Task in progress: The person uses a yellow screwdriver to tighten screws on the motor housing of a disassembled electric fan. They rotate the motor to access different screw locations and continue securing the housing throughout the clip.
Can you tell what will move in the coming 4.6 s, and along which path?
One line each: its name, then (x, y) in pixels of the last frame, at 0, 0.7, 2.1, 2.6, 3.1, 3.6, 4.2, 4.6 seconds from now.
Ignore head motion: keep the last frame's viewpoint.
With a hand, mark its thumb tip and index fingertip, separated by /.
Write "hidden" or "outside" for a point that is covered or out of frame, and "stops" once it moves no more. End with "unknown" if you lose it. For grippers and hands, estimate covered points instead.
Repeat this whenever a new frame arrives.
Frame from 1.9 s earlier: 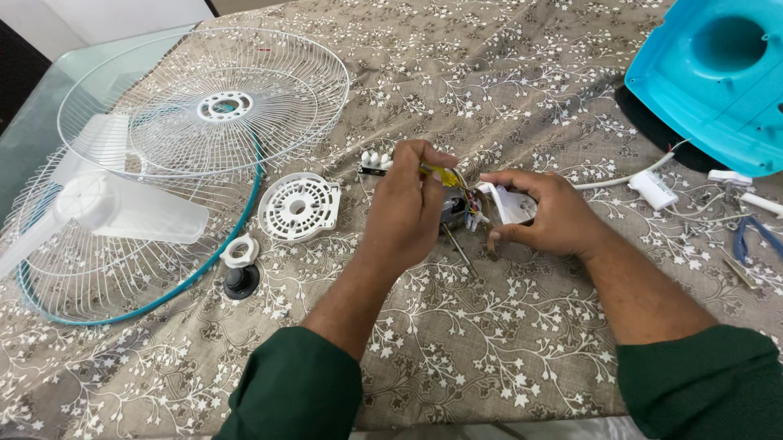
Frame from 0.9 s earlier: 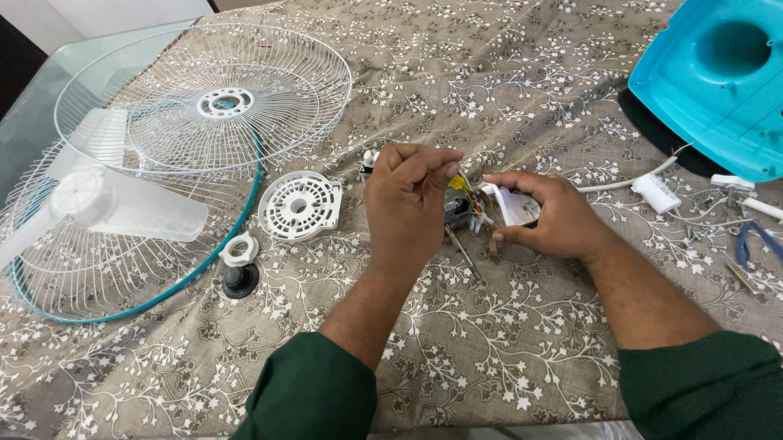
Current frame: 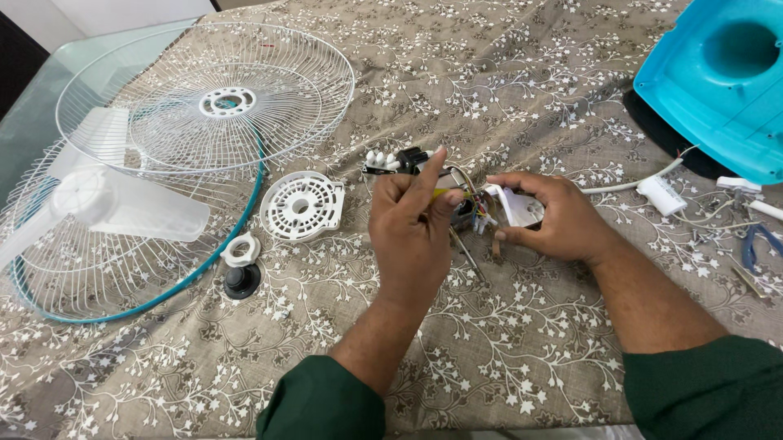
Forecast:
yellow screwdriver: (442, 192) (462, 225) (495, 314) (495, 314) (495, 314) (495, 314) (495, 314) (485, 295)
metal fan motor with white bracket: (460, 205) (435, 192) (435, 198) stops
left hand: (459, 193)/(442, 158) (457, 234)/(457, 221) (484, 280)/(466, 252) (488, 272)/(466, 243) (490, 274)/(469, 242) (491, 272)/(471, 239) (500, 281)/(464, 237) (517, 396)/(521, 347)
right hand: (495, 239)/(491, 182) (498, 237)/(491, 180) (512, 258)/(479, 186) (489, 226)/(477, 182) (494, 200)/(483, 189) (488, 202)/(478, 187) (486, 185)/(490, 169) (501, 215)/(498, 180)

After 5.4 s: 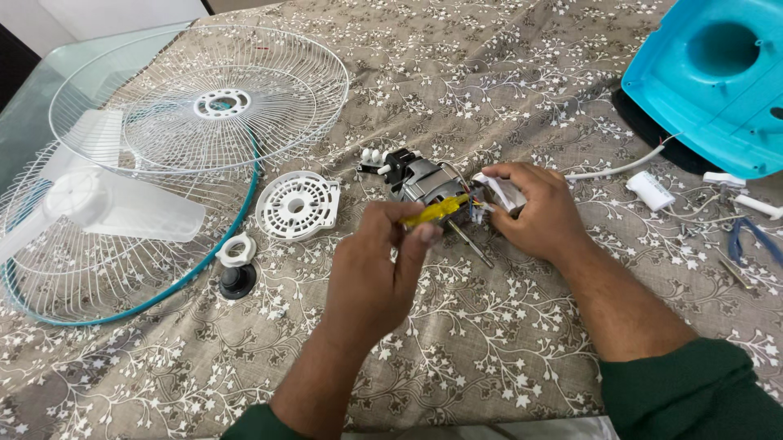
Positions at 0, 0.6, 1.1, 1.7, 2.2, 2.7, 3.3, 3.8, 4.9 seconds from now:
yellow screwdriver: (448, 207) (452, 192) (453, 185) (457, 196) (436, 209) (431, 215) (439, 228) (439, 229) (434, 221)
left hand: (425, 231)/(413, 220) (455, 192)/(434, 195) (438, 188)/(437, 179) (451, 194)/(444, 202) (407, 208)/(416, 205) (409, 207)/(407, 268) (433, 252)/(412, 255) (418, 222)/(414, 255) (414, 208)/(410, 245)

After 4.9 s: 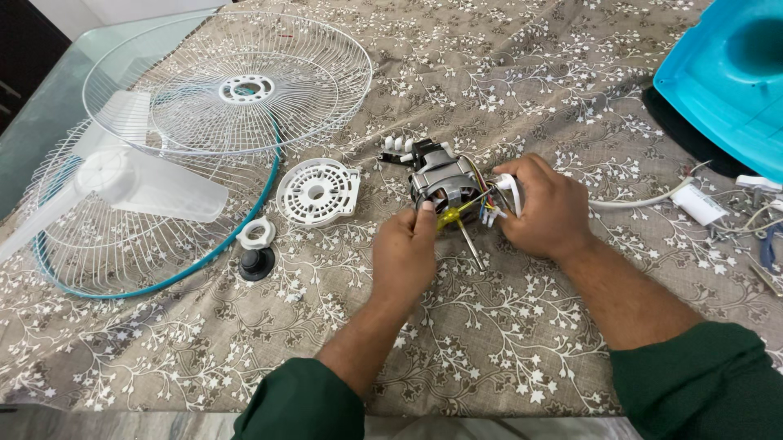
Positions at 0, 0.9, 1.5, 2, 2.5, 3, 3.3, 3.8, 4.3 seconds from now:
yellow screwdriver: (451, 214) (455, 211) (454, 214) (455, 211) (458, 217) (461, 213) (457, 212) (499, 192) (565, 155)
metal fan motor with white bracket: (443, 182) (444, 180) (443, 180) (447, 180) (447, 181) (444, 180) (445, 179) (452, 176) (460, 179)
left hand: (432, 199)/(426, 237) (446, 222)/(442, 225) (448, 217)/(425, 236) (461, 226)/(435, 228) (459, 219)/(433, 221) (460, 230)/(436, 229) (450, 223)/(436, 244) (504, 227)/(484, 218) (448, 225)/(475, 126)
right hand: (498, 205)/(502, 171) (501, 211)/(504, 172) (494, 211)/(503, 170) (499, 213)/(504, 173) (499, 208)/(503, 169) (494, 208)/(498, 171) (504, 201)/(495, 149) (516, 200)/(516, 207) (573, 143)/(557, 155)

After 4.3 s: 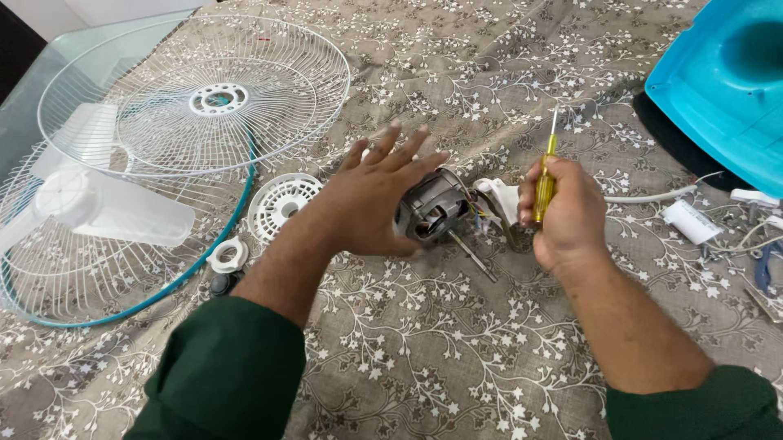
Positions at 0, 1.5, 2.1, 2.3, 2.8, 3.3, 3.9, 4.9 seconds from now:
yellow screwdriver: (547, 174) (506, 171) (511, 167) (511, 178) (502, 245) (504, 240) (501, 243) (510, 263)
metal fan motor with white bracket: (433, 205) (471, 259) (480, 283) (470, 288) (468, 280) (471, 280) (466, 285) (468, 296)
left hand: (423, 252)/(447, 148) (468, 178)/(439, 223) (465, 199)/(464, 195) (447, 201)/(454, 205) (421, 191)/(433, 198) (415, 188)/(436, 193) (419, 188)/(437, 211) (444, 204)/(461, 210)
right hand: (555, 161)/(538, 174) (506, 181)/(508, 174) (508, 181)/(509, 165) (509, 193)/(510, 170) (516, 249)/(503, 238) (515, 227)/(515, 256) (499, 249)/(517, 247) (525, 264)/(520, 273)

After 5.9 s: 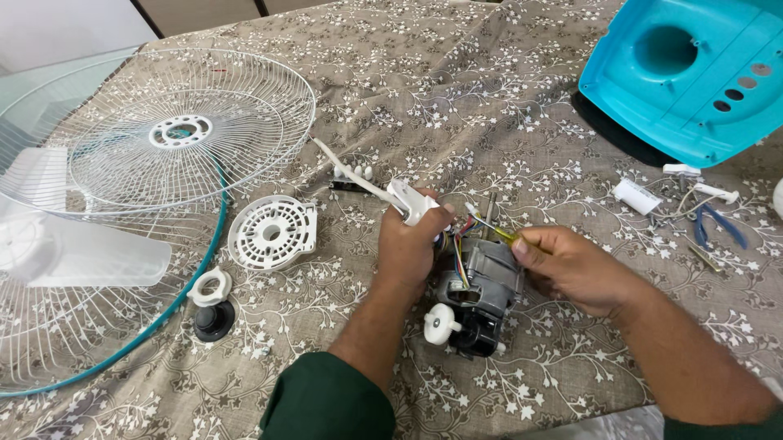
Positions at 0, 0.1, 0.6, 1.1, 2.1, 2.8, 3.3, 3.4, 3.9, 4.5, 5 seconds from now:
yellow screwdriver: (509, 238) (511, 237) (508, 249) (506, 236) (506, 244) (499, 243) (506, 245) (506, 247) (502, 249) (508, 251) (511, 256)
left hand: (446, 209)/(434, 198) (446, 206)/(435, 198) (445, 204)/(430, 200) (433, 201)/(427, 194) (431, 192)/(434, 191) (417, 187)/(437, 197) (416, 188)/(439, 194) (415, 188)/(438, 193) (410, 192)/(439, 191) (411, 194)/(440, 193) (417, 194)/(445, 196)
right hand: (511, 242)/(511, 271) (510, 253)/(501, 272) (517, 257)/(509, 279) (514, 237)/(527, 256) (513, 240)/(544, 267) (505, 244)/(529, 264) (510, 250)/(528, 257) (507, 252)/(528, 260) (508, 250)/(528, 268) (515, 258)/(526, 254) (524, 272)/(529, 260)

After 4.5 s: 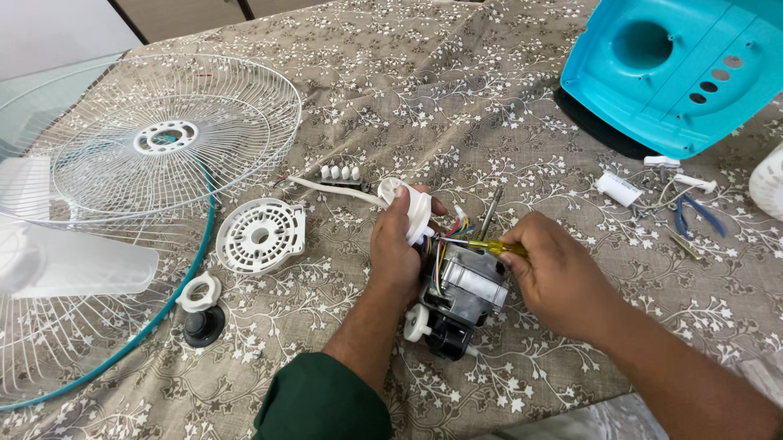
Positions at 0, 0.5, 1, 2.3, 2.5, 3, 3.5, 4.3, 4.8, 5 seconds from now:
yellow screwdriver: (494, 247) (498, 252) (499, 247) (496, 244) (496, 243) (497, 245) (498, 244) (498, 240) (498, 244) (531, 236)
right hand: (502, 254)/(512, 250) (511, 267)/(515, 255) (508, 254)/(511, 246) (513, 250)/(512, 250) (507, 245)/(509, 239) (512, 244)/(507, 234) (508, 243)/(501, 231) (507, 245)/(506, 228) (503, 253)/(506, 233) (509, 244)/(514, 213)

